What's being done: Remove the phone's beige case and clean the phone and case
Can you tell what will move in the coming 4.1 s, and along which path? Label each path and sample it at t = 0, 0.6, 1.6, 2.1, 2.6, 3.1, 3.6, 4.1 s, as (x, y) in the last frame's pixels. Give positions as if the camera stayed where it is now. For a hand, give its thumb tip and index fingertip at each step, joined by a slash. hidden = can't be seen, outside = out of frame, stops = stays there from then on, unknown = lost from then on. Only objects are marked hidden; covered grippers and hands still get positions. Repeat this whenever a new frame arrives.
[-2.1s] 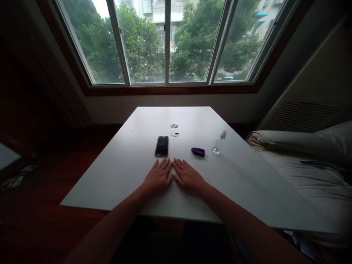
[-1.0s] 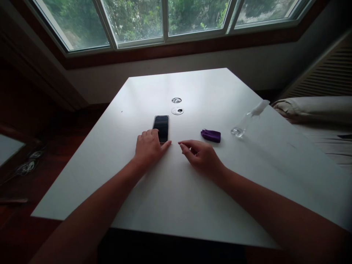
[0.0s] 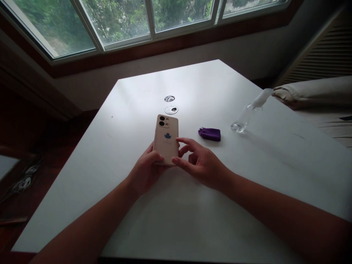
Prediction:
smartphone: (167, 139) (170, 137) (159, 151) (161, 154) stops
beige phone case: (167, 140) (171, 137) (166, 149) (167, 153) (168, 155) (166, 153) stops
left hand: (165, 156)/(170, 134) (174, 153)/(168, 133) (174, 154)/(168, 146) (175, 156)/(172, 153) (172, 157)/(177, 153) (169, 152)/(174, 153) (167, 149)/(172, 152) (169, 150)/(172, 149)
right hand: (174, 162)/(175, 141) (175, 164)/(171, 143) (170, 183)/(181, 185) (171, 187)/(184, 186) (173, 191)/(179, 187) (168, 191)/(178, 180) (169, 184)/(175, 176) (172, 185)/(175, 183)

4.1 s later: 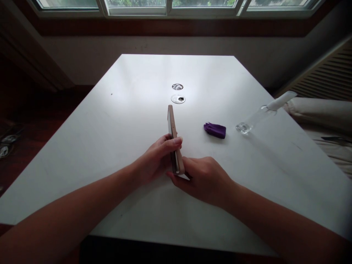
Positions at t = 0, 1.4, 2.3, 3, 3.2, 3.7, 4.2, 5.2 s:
smartphone: (173, 141) (167, 130) (171, 141) (171, 143) (172, 142) (172, 142) (171, 143) (179, 146)
beige phone case: (177, 140) (167, 131) (171, 143) (171, 145) (172, 144) (172, 144) (171, 145) (179, 147)
left hand: (183, 138)/(182, 138) (158, 119)/(158, 126) (138, 109)/(145, 138) (137, 110)/(144, 135) (136, 110)/(144, 136) (136, 111)/(143, 137) (139, 111)/(143, 138) (152, 116)/(151, 141)
right hand: (175, 174)/(179, 173) (176, 159)/(175, 136) (196, 139)/(186, 139) (197, 141)/(187, 138) (197, 138)/(187, 138) (198, 139)/(190, 136) (200, 142)/(189, 138) (204, 137)/(195, 140)

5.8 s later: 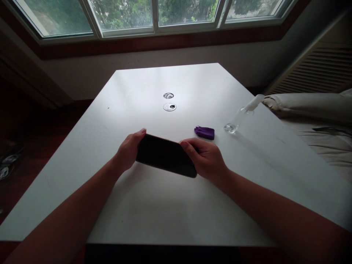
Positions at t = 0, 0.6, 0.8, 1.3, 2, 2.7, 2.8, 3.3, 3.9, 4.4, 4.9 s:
smartphone: (166, 155) (166, 153) (166, 153) (165, 155) (168, 154) (169, 146) (169, 144) (170, 148) (173, 148) (171, 144) (203, 122)
beige phone case: (166, 156) (166, 155) (166, 155) (165, 156) (168, 156) (167, 155) (167, 153) (150, 151) (152, 148) (163, 134) (145, 117)
left hand: (145, 129)/(145, 146) (147, 128)/(150, 142) (147, 128)/(150, 141) (147, 129)/(148, 144) (148, 130)/(150, 144) (148, 127)/(145, 145) (147, 126)/(146, 145) (152, 128)/(153, 151) (153, 128)/(154, 150) (145, 126)/(150, 143) (120, 118)/(131, 129)
right hand: (182, 144)/(178, 147) (179, 140)/(178, 150) (178, 140)/(178, 150) (178, 142)/(177, 151) (179, 139)/(177, 148) (178, 139)/(177, 138) (175, 143)/(175, 135) (167, 165)/(169, 133) (166, 167)/(175, 134) (176, 148)/(175, 132) (193, 133)/(196, 126)

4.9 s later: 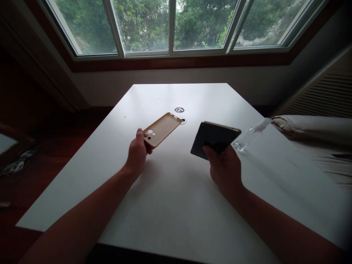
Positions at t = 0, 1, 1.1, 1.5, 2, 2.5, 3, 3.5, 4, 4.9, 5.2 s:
smartphone: (215, 139) (209, 141) (208, 141) (190, 148) (186, 158) (183, 159) (184, 152) (185, 151) (200, 140) (189, 149) (188, 149)
beige phone case: (162, 129) (142, 124) (145, 122) (153, 126) (156, 128) (157, 127) (141, 125) (141, 126) (145, 126) stops
left hand: (142, 128)/(148, 138) (153, 135)/(152, 138) (154, 135)/(152, 135) (163, 139)/(166, 138) (167, 142)/(174, 143) (165, 139)/(170, 139) (153, 133)/(155, 132) (154, 138)/(154, 136) (150, 140)/(150, 134) stops

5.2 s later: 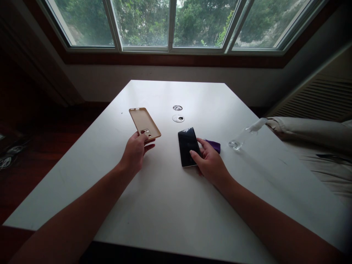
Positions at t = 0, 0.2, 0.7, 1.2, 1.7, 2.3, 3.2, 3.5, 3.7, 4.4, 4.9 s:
beige phone case: (145, 124) (145, 124) (147, 125) (150, 113) (160, 151) (158, 170) (175, 142) (171, 153) (167, 158) (159, 139) (159, 139)
small clear spray bottle: (245, 135) (245, 135) (245, 135) (245, 135) (245, 135) (245, 135) (245, 135) (245, 135) (245, 135) (245, 135) (215, 140)
clear spray bottle cap: (261, 122) (261, 122) (261, 122) (261, 122) (261, 122) (261, 122) (261, 122) (261, 122) (261, 122) (261, 122) (239, 129)
left hand: (150, 137)/(150, 132) (151, 137)/(151, 133) (151, 138)/(152, 133) (152, 130)/(152, 124) (145, 131)/(147, 120) (159, 142)/(160, 135) (146, 134)/(144, 131) (159, 141)/(158, 136) (162, 148)/(162, 142) (151, 142)/(154, 140) (166, 145)/(169, 138)
right hand: (190, 150)/(195, 138) (191, 150)/(196, 140) (195, 152)/(197, 145) (195, 150)/(197, 144) (189, 157)/(197, 137) (175, 193)/(169, 187) (183, 168)/(183, 166) (177, 176)/(176, 174) (177, 175)/(174, 162) (245, 126)/(286, 122) (206, 139)/(211, 133)

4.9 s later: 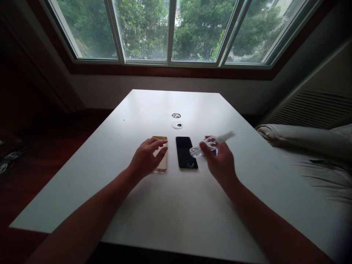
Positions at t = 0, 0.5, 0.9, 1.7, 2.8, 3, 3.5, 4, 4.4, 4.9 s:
purple cleaning cloth: (213, 151) (213, 151) (208, 149) (196, 153) (215, 156) (215, 155) (203, 151) (192, 156) stops
small clear spray bottle: (210, 145) (192, 159) (178, 153) (170, 156) (169, 158) (169, 158) (167, 157) (173, 160) (176, 161) (174, 158)
clear spray bottle cap: (228, 136) (205, 147) (186, 134) (177, 144) (216, 144) (216, 144) (215, 145) stops
left hand: (166, 149)/(169, 143) (183, 169)/(187, 156) (178, 156)/(177, 145) (175, 152)/(176, 149) (177, 159)/(172, 160) (178, 159)/(173, 160) (177, 158)/(171, 164) (184, 164)/(185, 166) (186, 167)/(189, 167) (181, 160)/(184, 163)
right hand: (202, 144)/(206, 139) (185, 166)/(186, 157) (205, 144)/(204, 141) (200, 145)/(199, 147) (211, 143)/(213, 143) (212, 146)/(214, 145) (207, 141)/(202, 140) (187, 165)/(189, 150) (186, 168)/(186, 154) (187, 162)/(184, 156)

